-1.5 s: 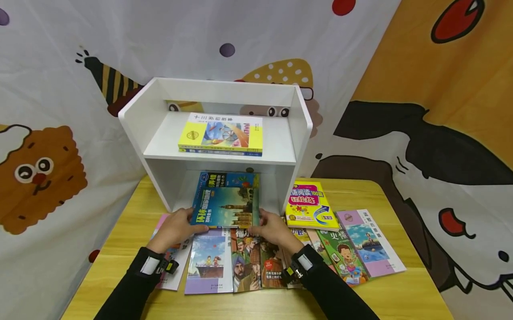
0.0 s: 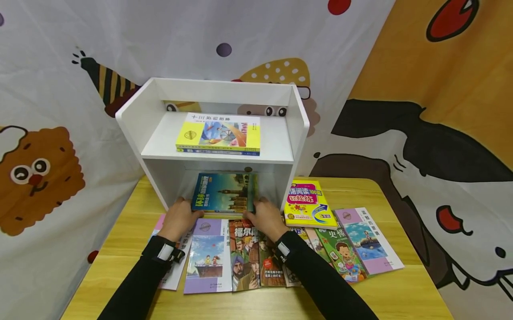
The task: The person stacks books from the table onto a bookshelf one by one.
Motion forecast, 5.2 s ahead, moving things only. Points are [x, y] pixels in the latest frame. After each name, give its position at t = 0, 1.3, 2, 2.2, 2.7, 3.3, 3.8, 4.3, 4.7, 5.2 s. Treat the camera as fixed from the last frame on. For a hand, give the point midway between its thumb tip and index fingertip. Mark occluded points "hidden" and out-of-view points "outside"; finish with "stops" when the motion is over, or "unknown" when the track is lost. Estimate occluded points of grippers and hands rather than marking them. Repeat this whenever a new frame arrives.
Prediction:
purple and white book with sky illustration: [209, 254] [209, 254] [209, 254] [209, 254] [209, 254] [209, 254] [210, 254] [210, 253] [210, 252] [210, 232]
left hand: [199, 211] [194, 203] [200, 223] [202, 228] [203, 231] [206, 230] [206, 229] [209, 222] [209, 217] [202, 204]
right hand: [251, 209] [254, 205] [249, 233] [246, 242] [242, 250] [242, 250] [242, 250] [243, 250] [244, 247] [245, 234]

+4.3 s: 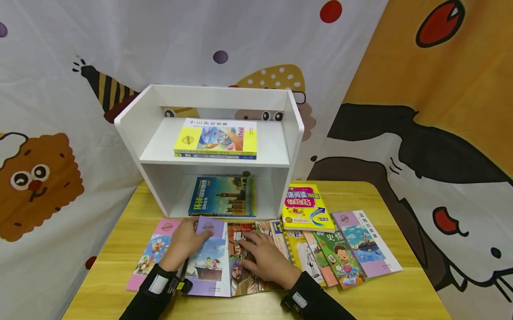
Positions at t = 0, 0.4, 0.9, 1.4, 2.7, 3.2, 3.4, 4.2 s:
purple and white book with sky illustration: [208, 256] [207, 255] [207, 235] [224, 230] [232, 232] [223, 210] [222, 209] [217, 196]
left hand: [207, 226] [207, 221] [199, 207] [202, 208] [208, 212] [189, 201] stops
right hand: [241, 254] [242, 251] [242, 237] [249, 231] [262, 218] [270, 209] [265, 214] [259, 206]

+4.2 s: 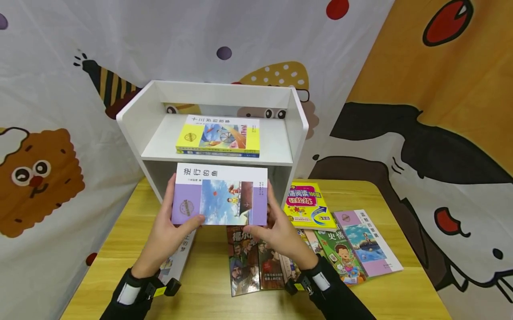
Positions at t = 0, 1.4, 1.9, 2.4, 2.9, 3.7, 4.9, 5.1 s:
purple and white book with sky illustration: [220, 195] [215, 149] [215, 144] [216, 138] [217, 134] [218, 132] stops
left hand: [189, 198] [184, 158] [187, 155] [189, 152] [190, 148] [191, 145] [181, 161] [185, 172]
right hand: [262, 205] [253, 158] [250, 154] [248, 154] [249, 153] [249, 149] [264, 158] [274, 173]

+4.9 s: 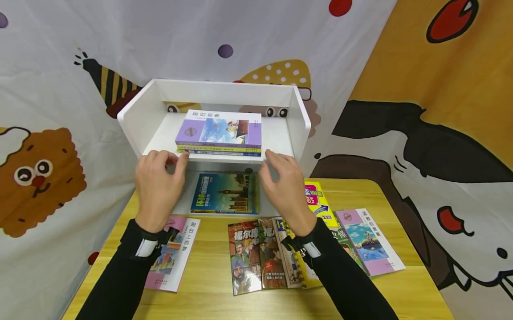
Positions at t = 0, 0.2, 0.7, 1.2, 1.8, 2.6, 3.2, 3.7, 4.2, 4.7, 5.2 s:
yellow English reading workbook: [317, 201] [317, 201] [317, 201] [317, 201] [309, 205] [342, 161] [283, 198] [260, 224] [256, 223] [242, 203] [235, 199]
left hand: [182, 161] [187, 171] [196, 198] [205, 220] [212, 234] [214, 233] [219, 213] [231, 203] [231, 204] [203, 191] [193, 190]
right hand: [266, 158] [277, 172] [311, 181] [329, 198] [325, 197] [372, 167] [313, 185] [278, 208] [272, 207] [301, 187] [284, 199]

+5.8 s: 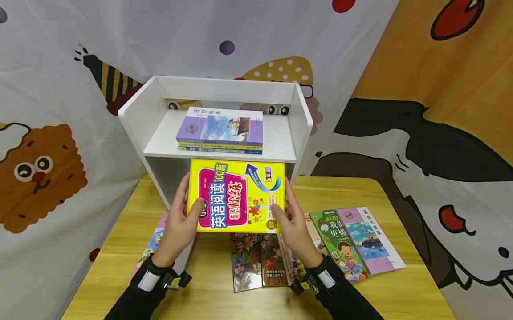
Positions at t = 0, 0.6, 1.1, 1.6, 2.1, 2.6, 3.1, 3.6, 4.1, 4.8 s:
yellow English reading workbook: [236, 196] [229, 197] [226, 201] [225, 206] [230, 208] [230, 202] [228, 195] [226, 190] [226, 188] [227, 186]
left hand: [197, 188] [194, 189] [195, 194] [198, 203] [201, 219] [203, 221] [201, 215] [202, 213] [201, 211] [199, 210]
right hand: [284, 194] [269, 195] [258, 200] [254, 209] [250, 220] [252, 220] [252, 213] [251, 211] stops

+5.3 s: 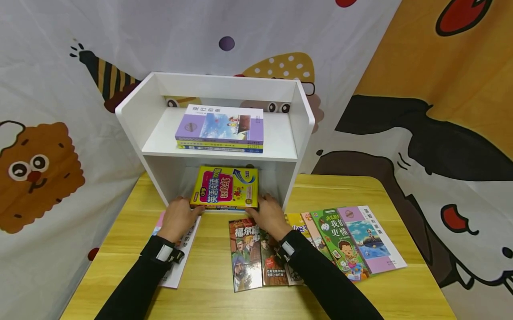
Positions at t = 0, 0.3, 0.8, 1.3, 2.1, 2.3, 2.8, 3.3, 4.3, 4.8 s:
pink and white book with colorful illustration: [184, 248] [184, 248] [184, 248] [171, 250] [184, 236] [195, 231] [216, 224] [222, 223] [235, 232] [228, 213]
left hand: [198, 210] [196, 211] [179, 215] [169, 232] [191, 213] [200, 207] [213, 201] [214, 202] [214, 202] [198, 192]
right hand: [253, 207] [260, 205] [261, 218] [258, 226] [253, 227] [248, 224] [236, 226] [243, 221] [255, 223] [274, 197]

